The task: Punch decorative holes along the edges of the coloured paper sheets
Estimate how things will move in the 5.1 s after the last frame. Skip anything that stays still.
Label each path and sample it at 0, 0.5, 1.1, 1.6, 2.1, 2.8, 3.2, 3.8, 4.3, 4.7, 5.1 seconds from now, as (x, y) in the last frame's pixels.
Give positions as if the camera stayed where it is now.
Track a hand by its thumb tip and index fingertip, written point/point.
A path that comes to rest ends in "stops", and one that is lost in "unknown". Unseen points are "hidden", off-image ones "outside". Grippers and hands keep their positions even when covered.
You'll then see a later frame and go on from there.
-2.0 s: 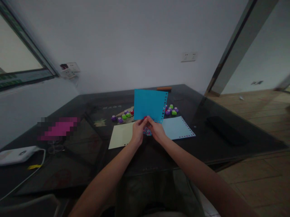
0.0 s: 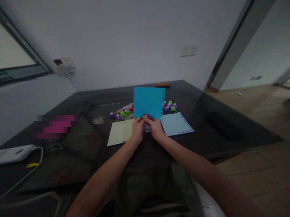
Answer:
bright blue paper sheet: (149, 102) (148, 101) (151, 98) (152, 98) (153, 98) (151, 99) (152, 98) (185, 95) (199, 103) stops
red craft punch: (145, 116) (146, 116) (148, 117) (148, 118) (146, 120) (145, 120) (145, 119) (142, 116) (153, 110) (167, 99) (172, 100)
left hand: (147, 117)/(147, 117) (147, 116)/(147, 115) (150, 119)/(149, 114) (150, 122)/(149, 115) (143, 125)/(150, 116) (145, 122)/(147, 117) (146, 119)/(148, 117) (146, 117)/(146, 114) (156, 113)/(155, 111) (170, 101)/(169, 99) (173, 103)/(173, 101)
right hand: (144, 117)/(146, 114) (151, 112)/(151, 110) (154, 111)/(155, 109) (155, 110)/(156, 109) (155, 110)/(156, 108) (155, 109)/(156, 109) (153, 110)/(155, 107) (187, 107)/(189, 105) (198, 116)/(200, 115) (198, 116)/(198, 115) (198, 115)/(197, 114)

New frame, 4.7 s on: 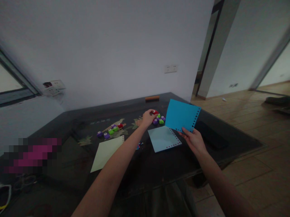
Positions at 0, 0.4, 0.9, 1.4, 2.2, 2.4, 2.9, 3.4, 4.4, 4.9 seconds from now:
bright blue paper sheet: (182, 116) (182, 115) (182, 115) (182, 115) (181, 116) (178, 117) (158, 128) (155, 130) (163, 136) (163, 137)
red craft punch: (155, 113) (160, 113) (159, 116) hidden hidden hidden hidden hidden (147, 122) (147, 122)
left hand: (157, 115)/(157, 112) (162, 116)/(162, 114) (161, 117)/(160, 116) (164, 120)/(165, 117) (160, 119)/(159, 117) (158, 115)/(159, 114) (152, 136)/(151, 140) (149, 137)/(149, 140) (153, 146)/(154, 140) (155, 148)/(155, 141)
right hand: (182, 128)/(184, 127) (182, 128)/(182, 126) (182, 128)/(183, 126) (182, 127)/(183, 127) (182, 128)/(183, 127) (182, 128)/(182, 127) (168, 132)/(169, 129) (168, 128)/(169, 125) (174, 134)/(173, 128) (174, 134)/(173, 129)

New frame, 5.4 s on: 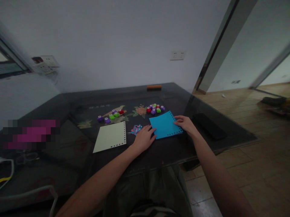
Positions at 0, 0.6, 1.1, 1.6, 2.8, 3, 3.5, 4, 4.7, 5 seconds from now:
right hand: (174, 123)/(173, 118) (175, 122)/(175, 118) (176, 122)/(174, 119) (176, 122)/(174, 119) (167, 117)/(165, 115) (142, 121)/(140, 120) (119, 129)/(121, 124) (120, 129)/(121, 123) (121, 124)/(123, 124) (121, 122)/(123, 123)

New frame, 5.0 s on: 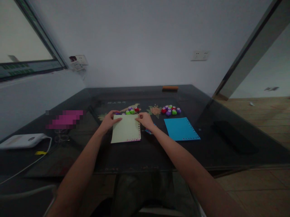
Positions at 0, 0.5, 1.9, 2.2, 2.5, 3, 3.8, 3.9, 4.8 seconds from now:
pale green paper sheet: (126, 128) (131, 121) (133, 119) (133, 119) (133, 118) (133, 118) (132, 117) (132, 116) (127, 112)
left hand: (122, 118)/(120, 113) (128, 124)/(130, 121) (130, 128)/(132, 121) (130, 128)/(132, 121) (130, 129)/(132, 120) (130, 128)/(132, 120) (130, 127)/(131, 120) (130, 127)/(131, 120) (127, 123)/(128, 118)
right hand: (136, 119)/(138, 120) (140, 110)/(141, 112) (142, 107)/(143, 109) (142, 106)/(143, 109) (142, 106)/(143, 109) (142, 107)/(143, 109) (145, 103)/(143, 109) stops

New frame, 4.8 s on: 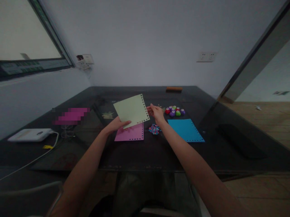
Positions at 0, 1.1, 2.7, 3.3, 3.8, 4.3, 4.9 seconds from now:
pale green paper sheet: (132, 111) (110, 101) (112, 101) (149, 102) stops
purple craft punch: hidden (128, 116) (132, 110) (162, 117) stops
left hand: (131, 122)/(132, 117) (119, 111)/(119, 109) (121, 111)/(121, 109) (154, 114)/(154, 114) (154, 117)/(153, 115) (154, 117)/(153, 113) (153, 117)/(151, 111)
right hand: (150, 104)/(147, 109) (142, 111)/(142, 106) (132, 111)/(134, 110) (159, 120)/(159, 114) stops

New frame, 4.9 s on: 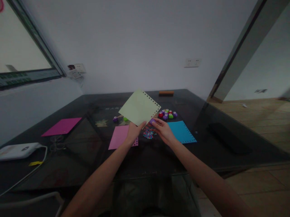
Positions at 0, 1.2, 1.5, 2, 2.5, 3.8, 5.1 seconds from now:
pale green paper sheet: (140, 108) (145, 110) (145, 110) (145, 110) (145, 110) (145, 110) (140, 108)
left hand: (146, 122)/(144, 116) (147, 124)/(147, 119) (148, 124)/(147, 120) (148, 125)/(147, 120) (148, 125)/(147, 120) (149, 125)/(148, 121) (144, 122)/(143, 118)

